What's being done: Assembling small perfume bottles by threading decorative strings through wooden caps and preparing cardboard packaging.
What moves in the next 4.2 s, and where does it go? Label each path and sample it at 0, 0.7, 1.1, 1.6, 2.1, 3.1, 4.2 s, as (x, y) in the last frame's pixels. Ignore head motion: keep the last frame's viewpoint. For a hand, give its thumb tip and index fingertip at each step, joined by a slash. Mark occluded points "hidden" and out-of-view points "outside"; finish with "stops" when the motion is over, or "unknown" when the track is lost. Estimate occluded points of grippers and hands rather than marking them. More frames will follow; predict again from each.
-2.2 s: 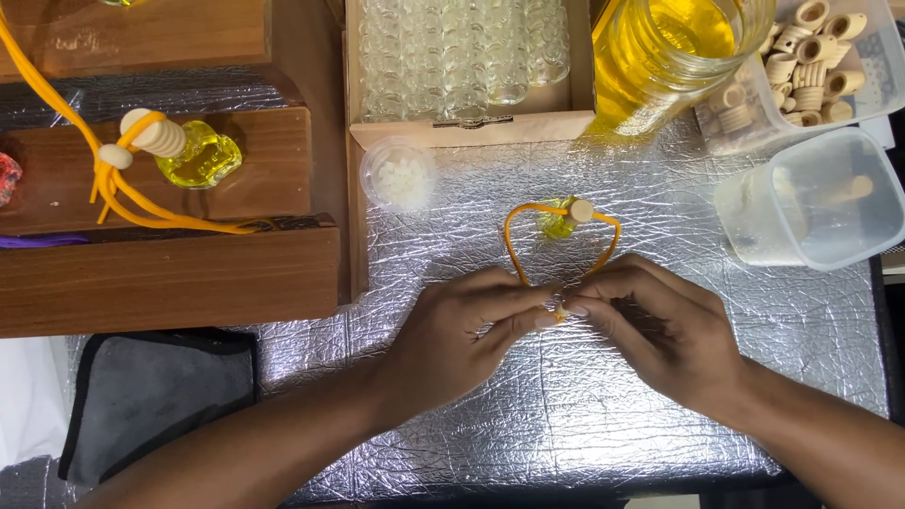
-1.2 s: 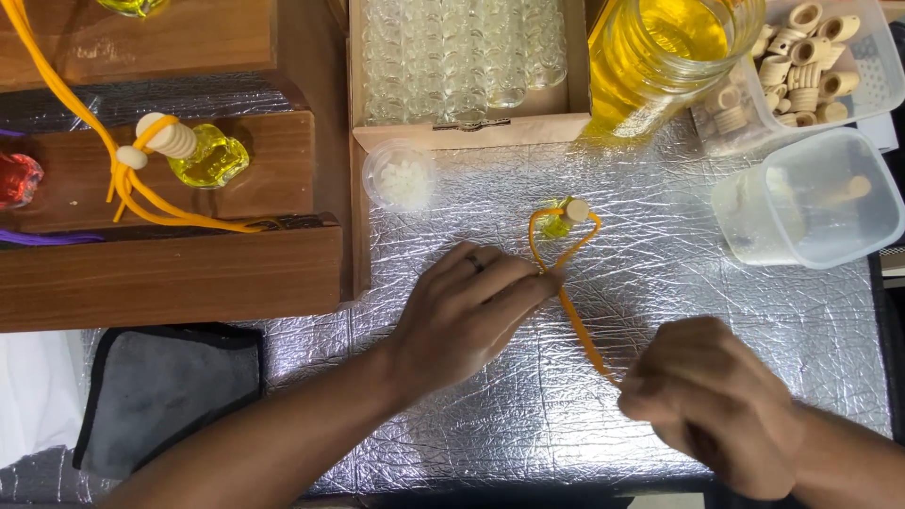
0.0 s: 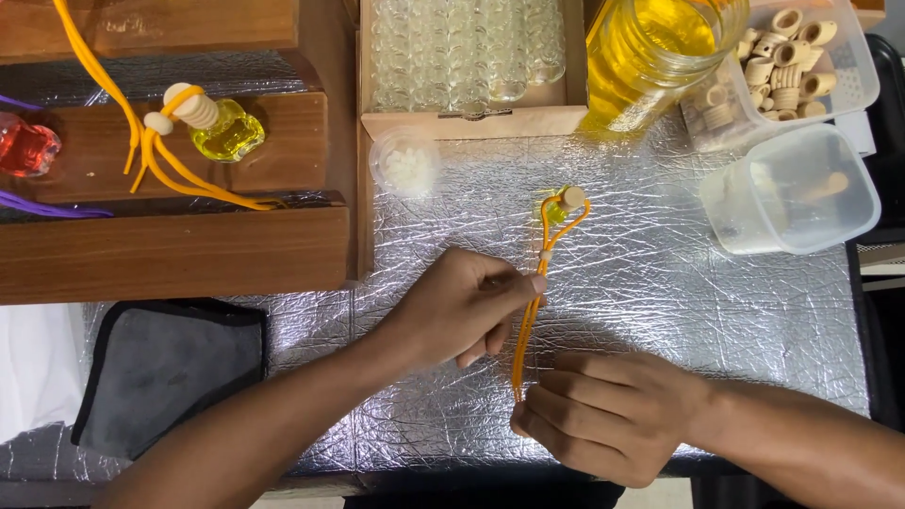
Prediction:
left hand: (540, 289)/(532, 321) (541, 292)/(551, 306) (542, 304)/(552, 318) (541, 328)/(549, 346) (531, 330)/(534, 344) (512, 338)/(521, 367) (554, 291)/(557, 300)
right hand: (516, 430)/(526, 421) (563, 261)/(545, 284) (561, 236)/(548, 261) (570, 219)/(548, 234) (571, 219)/(554, 240) (575, 221)/(559, 236) (570, 216)/(562, 245)

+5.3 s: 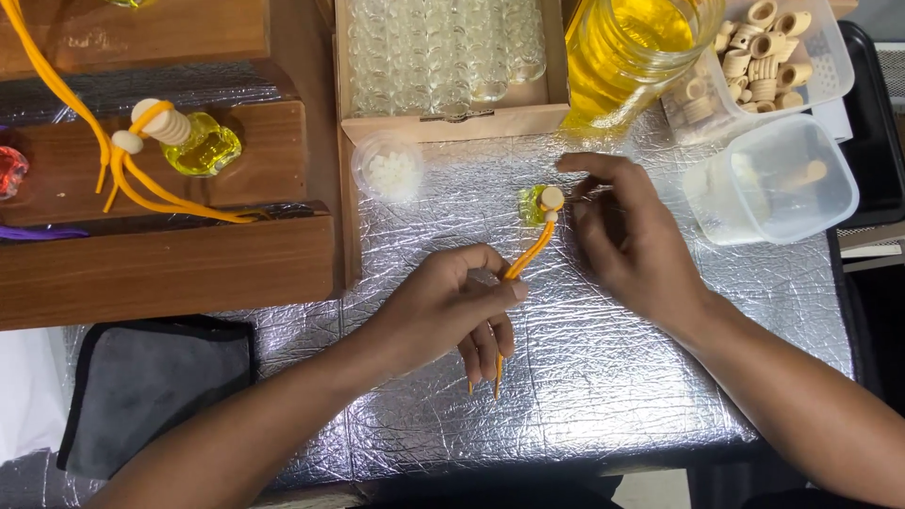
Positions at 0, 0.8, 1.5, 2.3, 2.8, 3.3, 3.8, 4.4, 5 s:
small yellow perfume bottle with wooden cap and orange string: (539, 206) (531, 217) (516, 176) (513, 164) stops
left hand: (524, 291)/(524, 294) (502, 281)/(504, 237) (501, 248)/(499, 183) (505, 241)/(490, 171) (502, 243)/(492, 174) (498, 249)/(491, 193) (511, 264)/(508, 264) (507, 279)/(521, 272) (587, 370)/(655, 352)
right hand: (577, 211)/(571, 176) (548, 235)/(559, 205) (543, 241)/(538, 179) (539, 235)/(529, 171) (536, 238)/(531, 170) (544, 232)/(541, 185) (530, 251)/(532, 239) (539, 276)/(540, 262) (772, 420)/(734, 378)

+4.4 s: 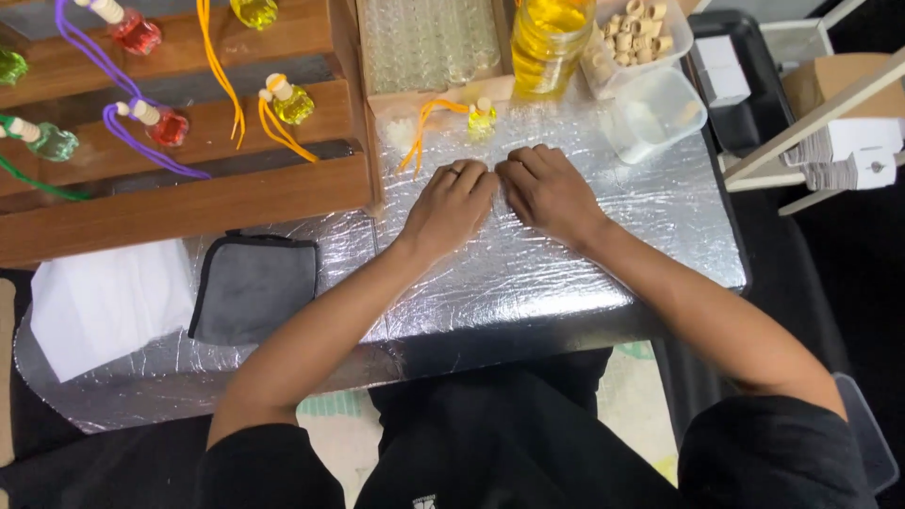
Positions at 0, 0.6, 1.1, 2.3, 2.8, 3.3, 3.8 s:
flat white and brown cardboard box blank: (857, 148) (857, 148) (857, 148) outside outside (821, 201) (530, 213)
left hand: (484, 193)/(493, 187) (540, 244)/(583, 227) (752, 242)/(762, 224) (757, 236)/(751, 227) (814, 239)/(838, 176) (723, 206)/(719, 195) (482, 203)/(475, 208)
right hand: (502, 182)/(503, 175) (641, 240)/(622, 223) (878, 203)/(871, 201) outside outside (866, 209)/(897, 198) (593, 210)/(593, 198)

